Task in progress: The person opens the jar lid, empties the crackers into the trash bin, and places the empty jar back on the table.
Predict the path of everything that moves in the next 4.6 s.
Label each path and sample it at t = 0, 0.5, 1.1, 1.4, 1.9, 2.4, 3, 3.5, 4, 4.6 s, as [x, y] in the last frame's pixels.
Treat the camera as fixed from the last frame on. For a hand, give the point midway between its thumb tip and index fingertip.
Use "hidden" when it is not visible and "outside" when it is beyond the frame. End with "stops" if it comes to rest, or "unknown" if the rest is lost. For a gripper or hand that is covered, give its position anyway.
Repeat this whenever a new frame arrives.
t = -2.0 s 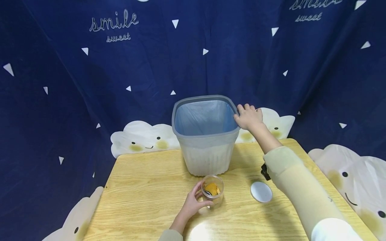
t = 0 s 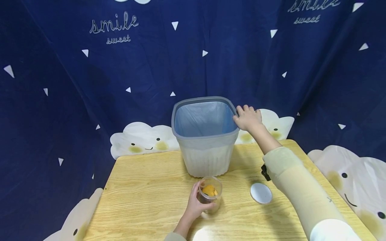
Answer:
clear plastic jar: [210, 193] [202, 190] [189, 186] [183, 183] [172, 176] [165, 169] [158, 159] [156, 150] [156, 141] [156, 131]
orange and dark crackers: [209, 191] [201, 189] [189, 184] [182, 182] [171, 176] [164, 170] [157, 161] [154, 151] [154, 142] [153, 133]
left hand: [212, 191] [203, 188] [191, 183] [186, 181] [174, 174] [168, 169] [162, 160] [159, 150] [159, 142] [158, 131]

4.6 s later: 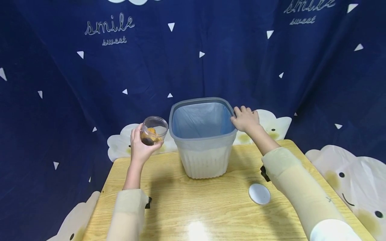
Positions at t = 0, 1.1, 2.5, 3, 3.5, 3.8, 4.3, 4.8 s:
clear plastic jar: [153, 133] [160, 119] [169, 113] [171, 112] [173, 114] [174, 114] [176, 114] [177, 113]
orange and dark crackers: [150, 135] [155, 123] [166, 115] [174, 118] [176, 121] [178, 121] stops
left hand: [155, 133] [161, 121] [173, 114] [175, 114] [177, 115] [178, 115] [182, 116] [183, 117]

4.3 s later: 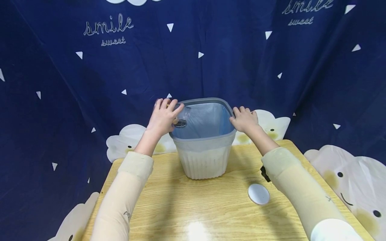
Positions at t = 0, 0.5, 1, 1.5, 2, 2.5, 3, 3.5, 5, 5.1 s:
clear plastic jar: [175, 114] [176, 113] [176, 112] [176, 113] [177, 113] [177, 116] [173, 115] [168, 118] [174, 160] [175, 163]
orange and dark crackers: [179, 123] [179, 123] [187, 131] hidden hidden hidden hidden hidden hidden hidden
left hand: [181, 117] [182, 117] [183, 113] [183, 112] [184, 112] [182, 115] [176, 115] [171, 119] [175, 160] [176, 164]

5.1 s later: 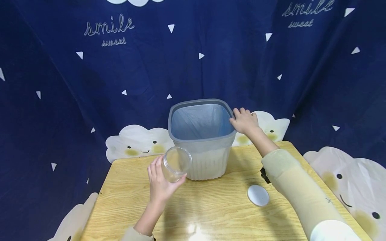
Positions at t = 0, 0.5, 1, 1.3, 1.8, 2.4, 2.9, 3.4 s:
clear plastic jar: [176, 164] [184, 181] [189, 192] [192, 196] [197, 203] [203, 210] [205, 210] [206, 210]
left hand: [176, 165] [185, 182] [191, 191] [194, 196] [200, 205] [206, 210] stops

